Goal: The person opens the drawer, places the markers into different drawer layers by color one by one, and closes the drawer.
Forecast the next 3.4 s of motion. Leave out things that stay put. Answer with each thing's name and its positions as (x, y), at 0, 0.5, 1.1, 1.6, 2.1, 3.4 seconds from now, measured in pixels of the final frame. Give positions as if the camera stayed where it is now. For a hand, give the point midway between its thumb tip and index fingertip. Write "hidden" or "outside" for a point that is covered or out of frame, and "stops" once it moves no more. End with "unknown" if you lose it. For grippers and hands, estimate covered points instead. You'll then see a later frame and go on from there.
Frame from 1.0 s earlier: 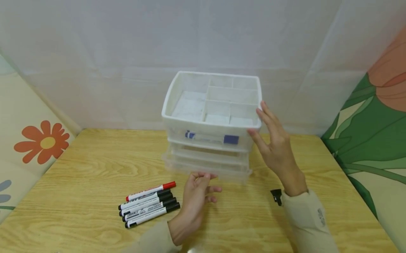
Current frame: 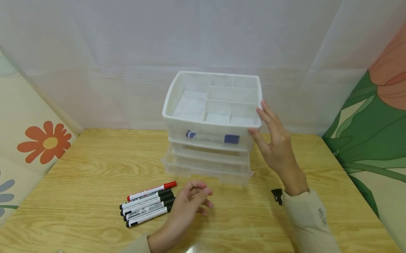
left hand: (211, 189) (196, 189) (183, 189) (164, 187) (151, 190) (137, 194)

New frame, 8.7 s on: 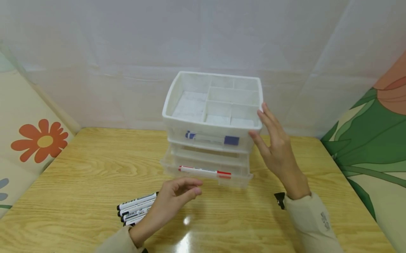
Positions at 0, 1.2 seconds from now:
left hand: (205, 190) (208, 175)

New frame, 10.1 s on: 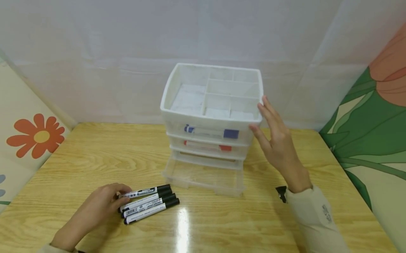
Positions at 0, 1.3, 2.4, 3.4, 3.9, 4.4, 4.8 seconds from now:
black-capped marker: (143, 192) (168, 180) (197, 175) (202, 177) (203, 181) stops
left hand: (132, 199) (156, 183) (186, 174) (193, 175) (193, 174) (186, 176) (175, 180)

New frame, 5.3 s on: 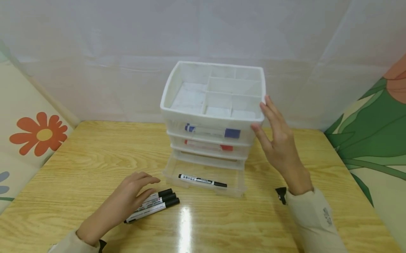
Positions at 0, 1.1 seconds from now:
left hand: (161, 188) (143, 199)

